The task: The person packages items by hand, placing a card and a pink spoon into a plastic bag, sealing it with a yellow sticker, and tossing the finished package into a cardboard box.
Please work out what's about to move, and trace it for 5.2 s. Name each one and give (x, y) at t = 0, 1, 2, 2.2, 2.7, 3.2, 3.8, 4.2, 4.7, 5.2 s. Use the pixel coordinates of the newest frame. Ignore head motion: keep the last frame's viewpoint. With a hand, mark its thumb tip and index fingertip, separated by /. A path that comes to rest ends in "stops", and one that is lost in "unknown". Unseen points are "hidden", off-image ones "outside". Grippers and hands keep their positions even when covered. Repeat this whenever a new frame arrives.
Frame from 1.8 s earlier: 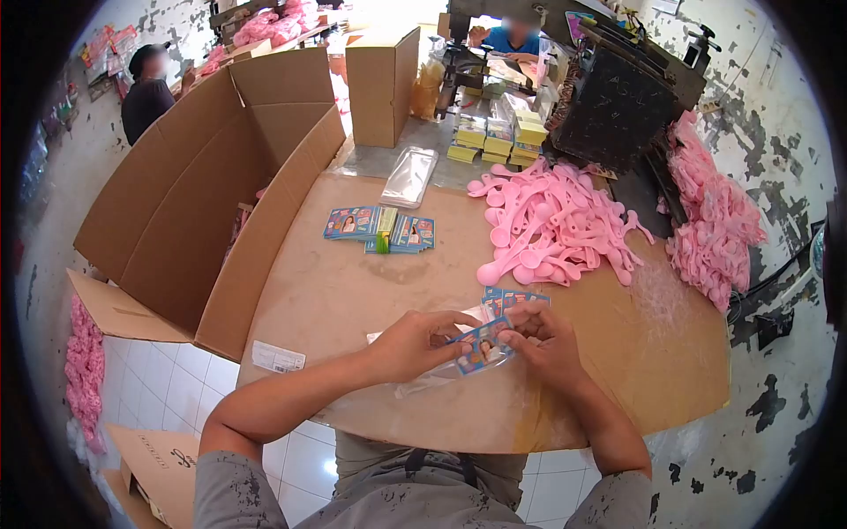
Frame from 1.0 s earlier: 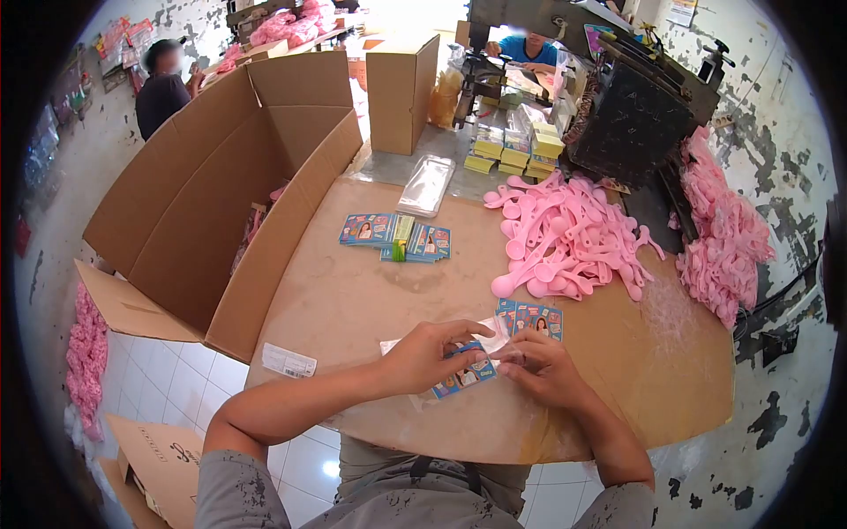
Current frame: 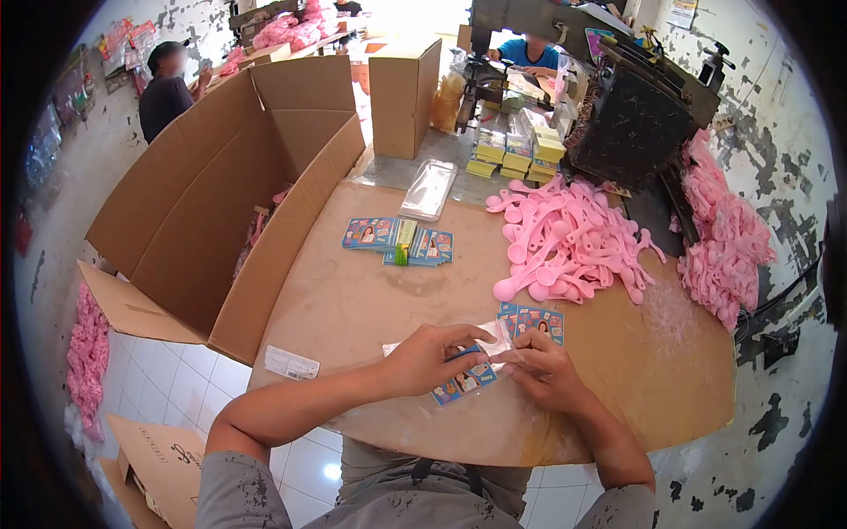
blue printed card with yellow back: (464, 377) (464, 377) (460, 375) (460, 374) (459, 371) (456, 360) (457, 358) (457, 359) (457, 375) (483, 389)
clear plastic bag: (458, 380) (457, 380) (454, 379) (454, 378) (453, 373) (450, 365) (452, 363) (451, 364) (457, 372) (483, 378)
pink plastic spoon: hidden hidden hidden hidden hidden hidden (509, 315) (506, 324) (461, 367) (482, 377)
left hand: (481, 359)/(489, 342) (481, 361)/(490, 341) (479, 359)/(488, 340) (479, 358)/(489, 338) (474, 346)/(484, 334) (473, 332)/(482, 316) (471, 331)/(483, 314) (472, 333)/(483, 318) (477, 345)/(490, 328) (482, 362)/(497, 332)
right hand: (508, 371)/(497, 358) (509, 372)/(498, 357) (607, 263)/(618, 241) (579, 251)/(594, 232) (557, 279)/(559, 248) (537, 292)/(525, 277) (522, 315)/(507, 294) (520, 318)/(507, 294) (507, 355)/(480, 320) (514, 370)/(503, 365)

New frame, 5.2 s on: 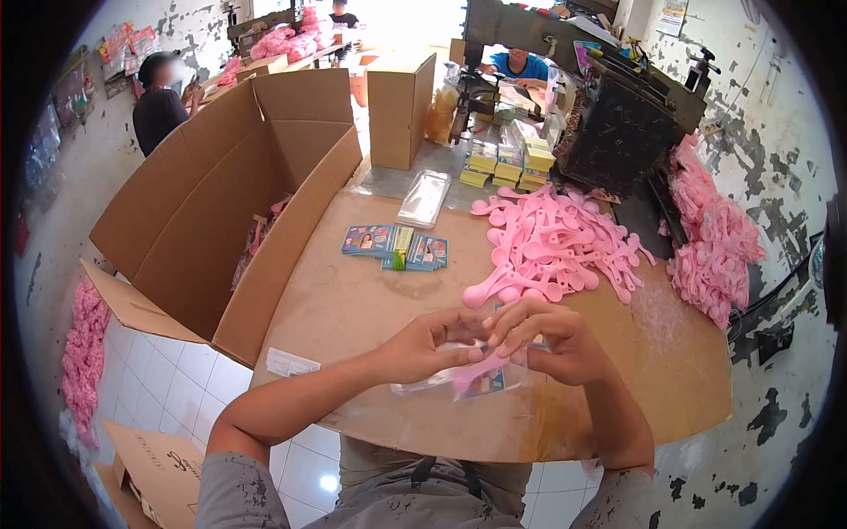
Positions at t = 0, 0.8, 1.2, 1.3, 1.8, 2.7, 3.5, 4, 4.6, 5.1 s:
blue printed card with yellow back: (479, 381) (460, 386) (457, 392) (455, 396) (459, 392) (465, 358) (472, 356) (476, 356) (481, 357) (482, 339)
clear plastic bag: (479, 370) (464, 374) (461, 380) (459, 385) (462, 380) (467, 349) (472, 349) (476, 351) (481, 354) (482, 334)
pink plastic spoon: (478, 369) hidden hidden hidden hidden (470, 333) (474, 341) (479, 343) (482, 347) (482, 334)
left hand: (477, 356)/(491, 329) (470, 348)/(489, 320) (468, 355)/(480, 313) (470, 358)/(482, 316) (470, 352)/(484, 317) (466, 316)/(472, 308) (465, 322)/(474, 313) (465, 327)/(476, 313) (467, 329)/(476, 322) (467, 330)/(474, 321)
right hand: (508, 361)/(498, 355) (507, 317)/(504, 297) (490, 329)/(491, 315) (490, 334)/(492, 321) (562, 281)/(568, 279) (684, 311)/(689, 289) (491, 329)/(485, 321) (500, 330)/(492, 322) (501, 333)/(493, 322) (506, 333)/(498, 311)

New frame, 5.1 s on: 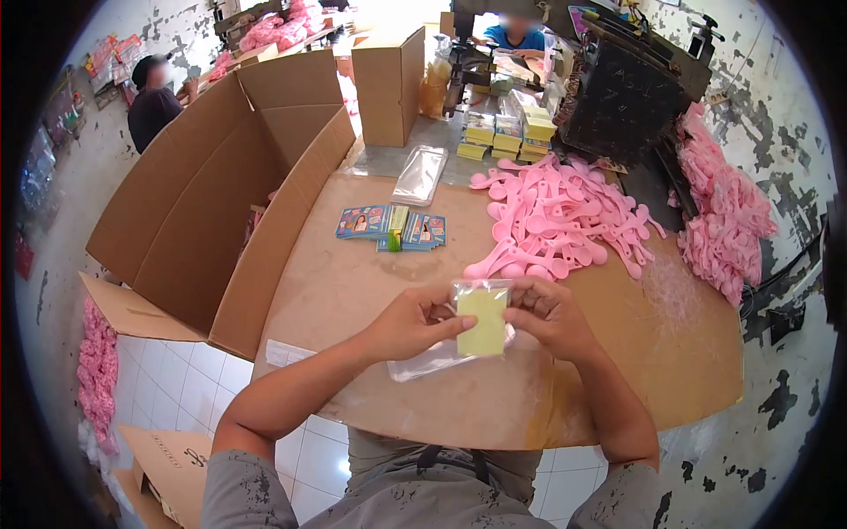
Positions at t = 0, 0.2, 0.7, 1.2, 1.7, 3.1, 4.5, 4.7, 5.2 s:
blue printed card with yellow back: (482, 323) (351, 192) hidden hidden hidden hidden hidden hidden hidden
clear plastic bag: (482, 317) (357, 196) hidden hidden hidden hidden hidden hidden hidden
pink plastic spoon: (482, 317) (367, 199) hidden hidden hidden hidden hidden hidden hidden
blue printed card with yellow back: (533, 309) (533, 309) (538, 302) (544, 304) (527, 295) (510, 313) (462, 345) (460, 339) (454, 345)
pink plastic spoon: hidden hidden hidden hidden hidden hidden hidden (551, 254) (508, 308)
left hand: (466, 313)/(473, 303) (357, 219)/(374, 206) (462, 319)/(459, 300) (454, 313)/(456, 304) (465, 311)/(467, 292) (470, 324)/(477, 295) stops
right hand: (507, 316)/(498, 292) (551, 293)/(548, 272) (552, 312)/(554, 282) (558, 314)/(559, 282) (535, 310)/(533, 275) (520, 312)/(525, 274) (561, 262)/(551, 247) (558, 274)/(552, 263) (546, 304)/(545, 303)

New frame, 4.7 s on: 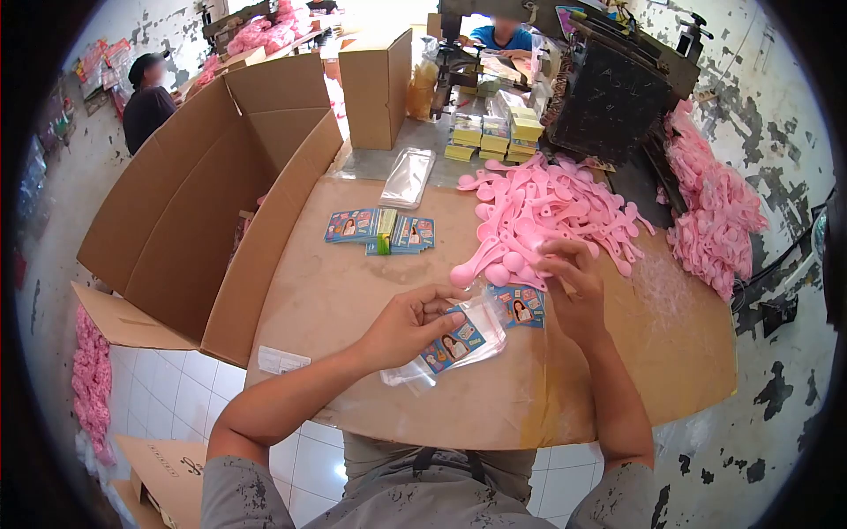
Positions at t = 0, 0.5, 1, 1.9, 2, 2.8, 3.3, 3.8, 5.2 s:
blue printed card with yellow back: (451, 341) (445, 347) (430, 383) (457, 380) (460, 380) (442, 370) (449, 368) (457, 357) (476, 362)
clear plastic bag: (442, 350) (437, 354) (440, 369) (467, 335) (463, 360) (451, 355) (452, 353) (457, 343) (476, 350)
pink plastic spoon: (540, 254) (498, 309) (449, 354) (467, 336) (462, 344) (454, 343) (450, 343) (453, 331) (476, 339)
left hand: (461, 320)/(469, 299) (460, 320)/(468, 302) (466, 334)/(484, 318) (469, 344)/(482, 303) (467, 339)/(479, 299) (462, 334)/(470, 309) (455, 313)/(467, 293) (454, 303)/(465, 287) (457, 330)/(470, 318)
right hand: (547, 274)/(541, 264) (536, 304)/(535, 303) (495, 335)/(464, 310) (496, 310)/(492, 294) (497, 294)/(495, 277) (512, 286)/(511, 273) (696, 293)/(698, 276) (717, 279)/(713, 270) (503, 323)/(493, 315)

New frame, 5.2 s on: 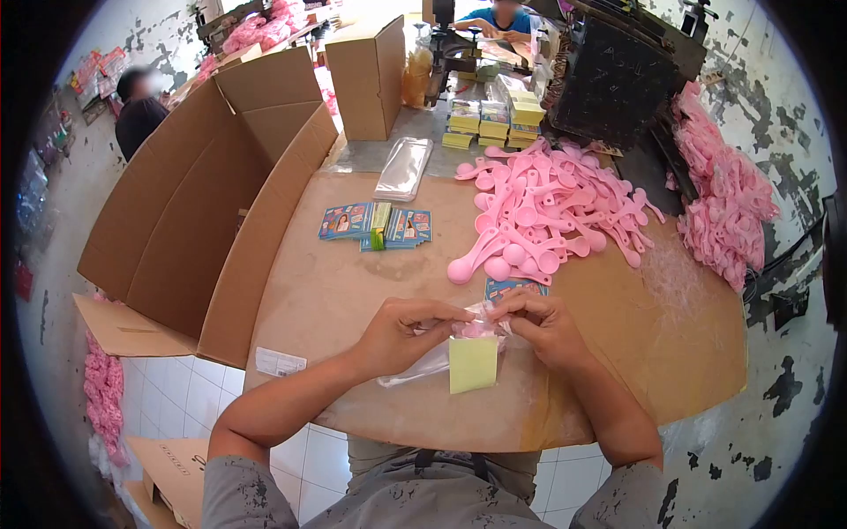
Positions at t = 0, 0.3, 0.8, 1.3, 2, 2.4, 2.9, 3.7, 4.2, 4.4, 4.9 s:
blue printed card with yellow back: (472, 364) (473, 365) (473, 362) (470, 336) hidden hidden hidden hidden hidden hidden hidden
clear plastic bag: (472, 352) (473, 353) (473, 350) (465, 321) hidden hidden hidden hidden hidden hidden hidden
pink plastic spoon: (472, 340) (471, 341) (472, 339) (465, 315) hidden hidden hidden hidden hidden hidden hidden
blue printed card with yellow back: (519, 288) (519, 288) (519, 288) (519, 288) (517, 298) (518, 298) (524, 298) (516, 299) (482, 335) (458, 335) (442, 351)
clear plastic bag: hidden hidden hidden (413, 361) (413, 361) (439, 342) (441, 347) (432, 361) (436, 368) (440, 356) (430, 365)
left hand: (452, 330)/(466, 317) (456, 324)/(467, 318) (457, 330)/(467, 312) (434, 313)/(442, 292) (450, 325)/(447, 308) (444, 315)/(446, 297) (442, 332)/(454, 317) (452, 323)/(451, 291) (462, 341)/(465, 299) (456, 330)/(460, 293) (454, 326)/(461, 294)
right hand: (502, 322)/(491, 314) (501, 325)/(492, 315) (501, 318)/(496, 291) (519, 301)/(514, 291) (528, 316)/(529, 277) (525, 312)/(525, 276) (539, 294)/(541, 277) (529, 297)/(527, 280) (494, 329)/(496, 308) (495, 334)/(490, 316) (542, 264)/(533, 241)

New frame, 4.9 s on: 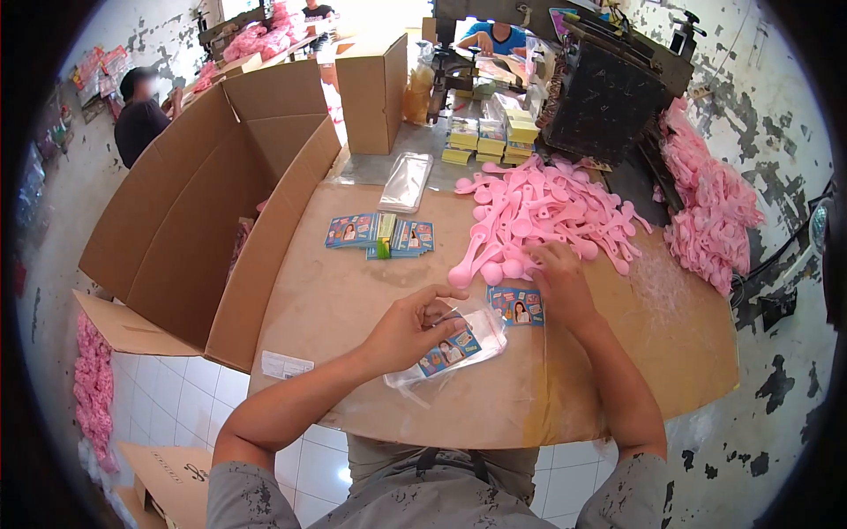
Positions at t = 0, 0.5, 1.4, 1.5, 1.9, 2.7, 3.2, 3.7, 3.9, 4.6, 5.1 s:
blue printed card with yellow back: (449, 350) (454, 350) (466, 356) (468, 357) (475, 361) (463, 364) (472, 346) (474, 343) (476, 346) (480, 345) (478, 320)
clear plastic bag: (439, 362) (442, 360) (471, 342) (479, 337) (470, 352) (458, 357) (470, 341) (474, 339) (476, 341) (481, 342) (478, 322)
pink plastic spoon: hidden (505, 297) (486, 352) (493, 340) (480, 351) (459, 371) (472, 351) (474, 348) (475, 351) (480, 350) (477, 333)
left hand: (460, 327)/(466, 298) (466, 332)/(473, 312) (463, 335)/(475, 299) (466, 350)/(482, 310) (468, 346)/(484, 314) (462, 336)/(477, 299) (463, 316)/(474, 294) (461, 322)/(471, 303) (461, 326)/(469, 309) (460, 328)/(471, 319) (452, 328)/(459, 302)
right hand: (538, 270)/(530, 250) (509, 297)/(523, 252) (504, 352)/(501, 344) (519, 331)/(514, 322) (499, 317)/(500, 305) (605, 322)/(611, 321) (691, 300)/(695, 280) (494, 324)/(485, 309) (500, 320)/(492, 311) (505, 326)/(497, 311) (514, 321)/(508, 304)

